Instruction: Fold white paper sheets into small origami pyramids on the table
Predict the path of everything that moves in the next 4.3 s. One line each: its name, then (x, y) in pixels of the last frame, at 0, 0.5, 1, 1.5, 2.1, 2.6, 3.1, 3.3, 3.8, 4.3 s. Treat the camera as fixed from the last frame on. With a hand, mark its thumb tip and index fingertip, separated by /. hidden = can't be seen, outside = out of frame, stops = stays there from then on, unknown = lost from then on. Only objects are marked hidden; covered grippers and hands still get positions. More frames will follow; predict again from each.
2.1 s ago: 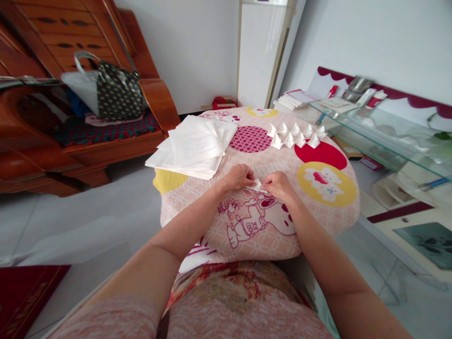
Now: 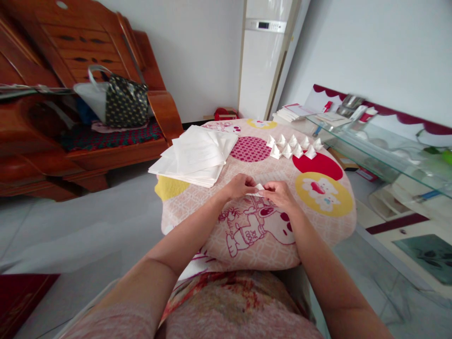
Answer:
small folded white paper: (258, 190) (263, 185) (264, 185) (264, 186) (262, 187) (263, 189) (262, 190) (262, 188) (259, 182) (262, 176)
left hand: (257, 192)/(254, 192) (263, 186)/(254, 191) (261, 186)/(254, 191) (263, 185)/(255, 192) (261, 195)/(259, 197) (257, 195)/(255, 196) (265, 190)/(257, 193) (269, 194)/(258, 196) (266, 189)/(259, 192) (270, 184)/(261, 186)
right hand: (258, 193)/(262, 195) (264, 186)/(268, 192) (265, 184)/(270, 192) (266, 184)/(272, 192) (261, 186)/(267, 194) (263, 188)/(270, 195) (262, 188)/(269, 194) (266, 179)/(265, 191) (265, 185)/(268, 193) (271, 178)/(274, 186)

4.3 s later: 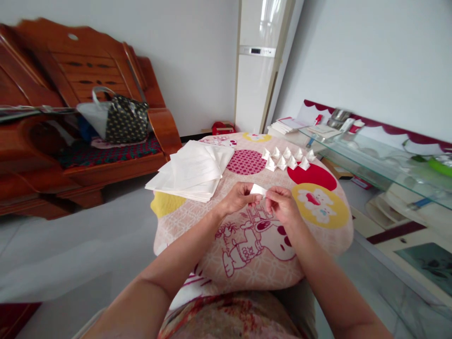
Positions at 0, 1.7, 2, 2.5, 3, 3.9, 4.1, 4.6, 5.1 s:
small folded white paper: (258, 190) (248, 175) stops
left hand: (266, 199)/(257, 200) (250, 168)/(243, 180) (246, 164)/(249, 177) (248, 167)/(251, 177) (247, 168)/(249, 178) (247, 167)/(250, 177) (249, 170)/(247, 178) (251, 174)/(249, 179) (247, 169)/(245, 179)
right hand: (266, 192)/(270, 200) (253, 171)/(254, 178) (256, 170)/(256, 176) (257, 170)/(257, 175) (257, 171)/(256, 177) (256, 172)/(254, 172) (259, 168)/(256, 174) (256, 169)/(255, 176) (254, 171)/(254, 176)

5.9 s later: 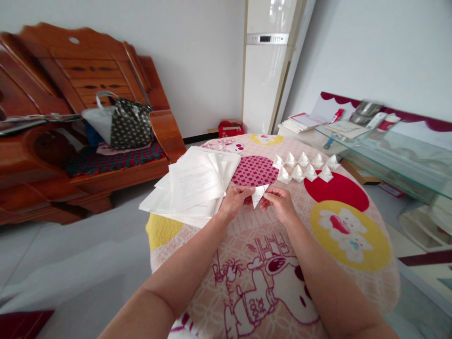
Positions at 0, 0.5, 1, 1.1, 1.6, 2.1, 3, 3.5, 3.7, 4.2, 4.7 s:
right hand: (263, 194)/(263, 198) (262, 195)/(261, 194) (264, 196)/(255, 194) (265, 196)/(256, 194) (263, 195)/(259, 197) (262, 191)/(260, 197) (255, 198)/(259, 207) (259, 194)/(262, 203) (258, 195)/(262, 205) (257, 198)/(262, 207) (262, 191)/(262, 203)

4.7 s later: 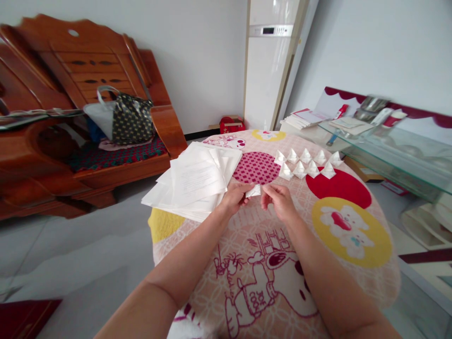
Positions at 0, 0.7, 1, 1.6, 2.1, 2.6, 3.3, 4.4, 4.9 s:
small folded white paper: (254, 191) (257, 192) (257, 197) (256, 198) (261, 192) (258, 202) (258, 218) stops
left hand: (257, 183)/(253, 193) (254, 177)/(255, 191) (262, 189)/(256, 196) (260, 187)/(252, 195) (262, 188)/(255, 196) (256, 193)/(251, 200) (260, 206)/(259, 207) (255, 216)/(255, 221) (253, 213)/(252, 219)
right hand: (263, 187)/(263, 199) (259, 192)/(262, 199) (257, 195)/(262, 202) (260, 193)/(264, 201) (265, 188)/(267, 193) (260, 208)/(267, 211) (267, 218)/(265, 224) (265, 217)/(266, 227) (266, 213)/(267, 221)

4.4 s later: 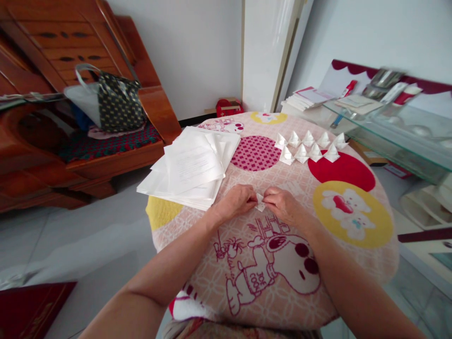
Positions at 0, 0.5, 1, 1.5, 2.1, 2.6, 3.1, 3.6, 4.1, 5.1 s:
small folded white paper: (260, 202) (260, 202) (259, 202) (259, 201) (259, 201) (260, 202) (263, 194) (263, 194) (264, 197) (267, 197)
left hand: (254, 202)/(254, 207) (252, 198)/(251, 204) (252, 197)/(247, 200) (252, 198)/(248, 202) (250, 198)/(250, 199) (254, 195)/(252, 200) (260, 187)/(254, 193) (261, 187)/(254, 192) (265, 190)/(256, 195) (261, 202)/(257, 204)
right hand: (265, 202)/(265, 212) (265, 199)/(267, 207) (263, 198)/(265, 203) (264, 198)/(264, 203) (265, 197)/(265, 201) (265, 198)/(265, 200) (269, 188)/(271, 197) (267, 190)/(267, 197) (263, 193)/(266, 200) (265, 192)/(271, 202)

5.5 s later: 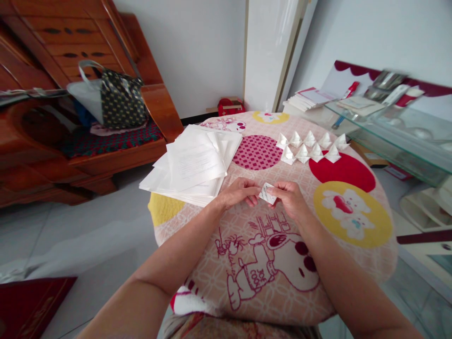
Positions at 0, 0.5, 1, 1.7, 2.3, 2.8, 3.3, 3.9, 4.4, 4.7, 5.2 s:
small folded white paper: (268, 193) (268, 193) (265, 200) (267, 190) (256, 201) (261, 207) (262, 202) stops
left hand: (264, 193)/(262, 197) (269, 196)/(262, 197) (268, 193)/(260, 194) (264, 191)/(259, 192) (254, 190)/(257, 188) (252, 206)/(257, 205) (255, 204)/(257, 208) (255, 201)/(255, 207) (255, 202)/(255, 207) (254, 203)/(256, 207) (254, 199)/(253, 204)
right hand: (265, 188)/(270, 197) (266, 189)/(269, 197) (263, 195)/(269, 203) (265, 191)/(266, 196) (259, 206)/(258, 210) (264, 211)/(268, 218) (266, 205)/(268, 213) (265, 204)/(270, 210) (268, 205)/(270, 209) (268, 206)/(271, 210) (266, 203)/(269, 208)

